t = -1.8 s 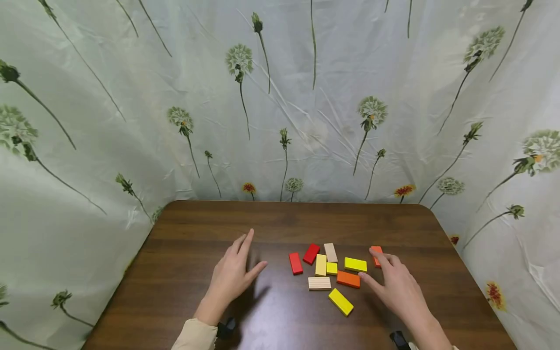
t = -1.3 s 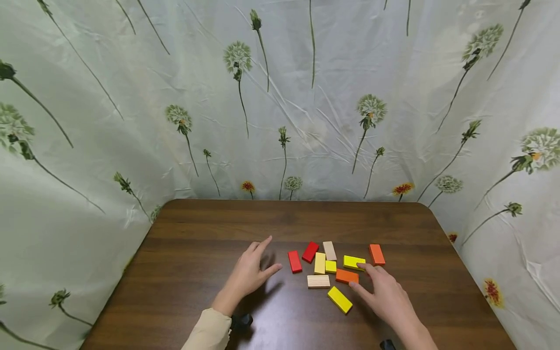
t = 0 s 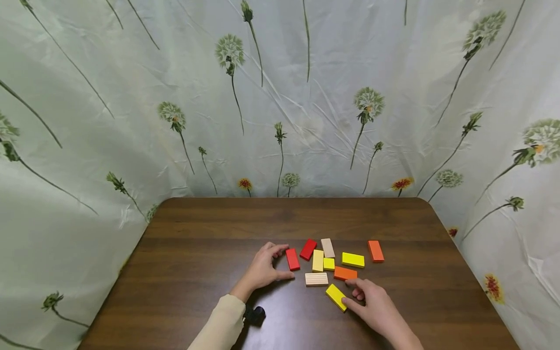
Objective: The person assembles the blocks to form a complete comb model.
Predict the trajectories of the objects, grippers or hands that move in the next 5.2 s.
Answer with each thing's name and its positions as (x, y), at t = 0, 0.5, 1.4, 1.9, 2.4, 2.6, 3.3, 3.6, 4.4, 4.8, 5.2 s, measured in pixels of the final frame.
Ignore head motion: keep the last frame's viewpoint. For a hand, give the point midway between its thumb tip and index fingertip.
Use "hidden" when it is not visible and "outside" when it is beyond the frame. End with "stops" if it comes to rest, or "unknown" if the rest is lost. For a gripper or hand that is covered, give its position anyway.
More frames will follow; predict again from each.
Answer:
bright red rectangular block: (292, 259) (293, 258) (291, 258) (270, 237) (265, 231) (265, 232) (266, 232) (265, 233) (267, 233) stops
yellow rectangular block: (337, 297) (337, 297) (336, 299) (336, 298) (336, 298) (336, 299) (335, 300) (336, 300) (313, 280) (292, 272) (285, 269)
left hand: (290, 263) (290, 263) (289, 262) (267, 241) (261, 234) stops
right hand: (342, 296) (340, 297) (338, 307) (339, 307) (338, 307) (337, 306) (332, 305) (333, 306) (309, 285) (288, 277) (281, 274)

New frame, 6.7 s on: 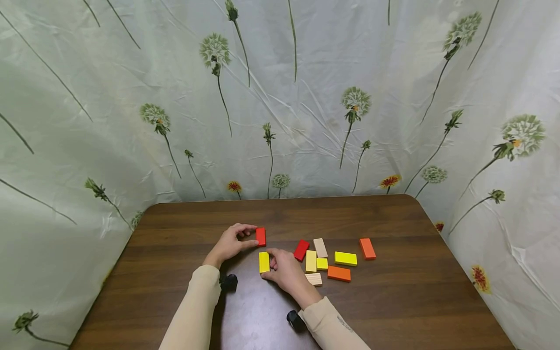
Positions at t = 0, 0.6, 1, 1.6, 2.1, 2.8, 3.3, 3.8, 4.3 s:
right hand: (260, 266) (259, 260) (259, 258) (259, 258) (259, 259) (259, 259) (258, 258) (266, 257) (295, 252)

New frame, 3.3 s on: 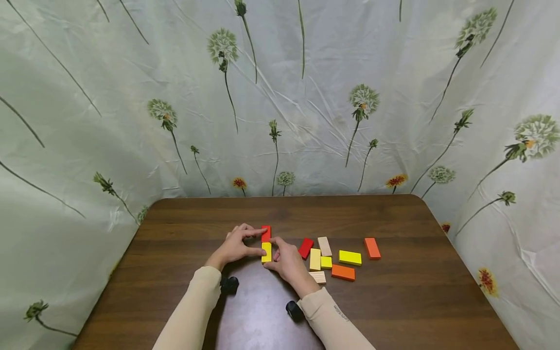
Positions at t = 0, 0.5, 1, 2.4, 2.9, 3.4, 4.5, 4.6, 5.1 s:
dark red rectangular block: (306, 248) (306, 248) (306, 248) (305, 247) (302, 248) (291, 254) (279, 271) (278, 273) (273, 275)
right hand: (263, 255) (271, 254) (300, 250) (305, 251) (302, 252) (291, 258) (279, 275) (277, 277) (273, 278)

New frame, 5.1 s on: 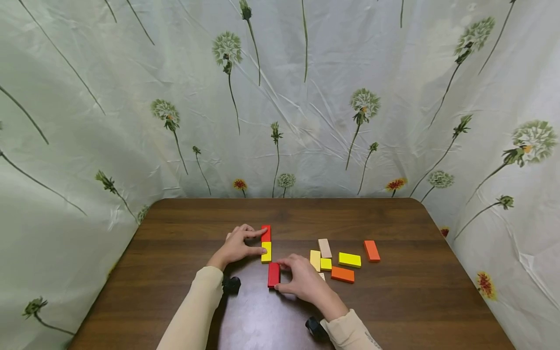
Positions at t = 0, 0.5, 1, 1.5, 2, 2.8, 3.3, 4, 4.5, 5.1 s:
dark red rectangular block: (274, 275) (270, 274) (269, 272) (267, 273) (267, 271) (266, 272) (266, 272) (266, 272) (266, 271) (269, 263)
right hand: (273, 278) (269, 277) (267, 276) (265, 275) (265, 275) (265, 275) (265, 275) (265, 274) (267, 282) (318, 267)

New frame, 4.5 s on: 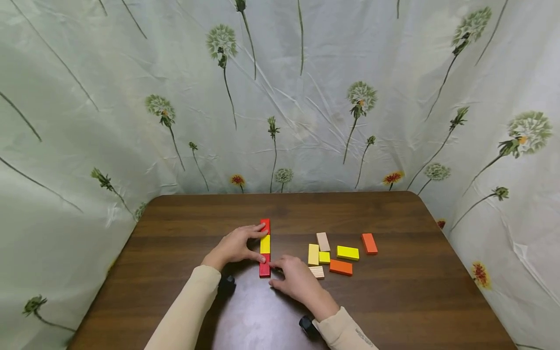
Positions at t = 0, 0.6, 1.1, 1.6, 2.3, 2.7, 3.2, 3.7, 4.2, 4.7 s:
small yellow square block: (325, 258) (325, 258) (324, 257) (323, 256) (329, 257) (330, 257) (331, 257) (330, 255) (330, 251) (312, 257)
right hand: (266, 276) (316, 261) (322, 261) (320, 261) (326, 261) (329, 262) (332, 265) (334, 261) (332, 256) (313, 263)

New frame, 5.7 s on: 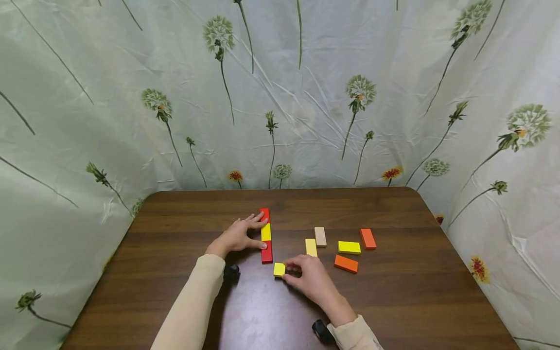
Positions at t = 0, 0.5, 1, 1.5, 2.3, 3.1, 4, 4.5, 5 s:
small yellow square block: (279, 269) (274, 269) (268, 267) stops
right hand: (281, 274) (275, 273) (270, 270) stops

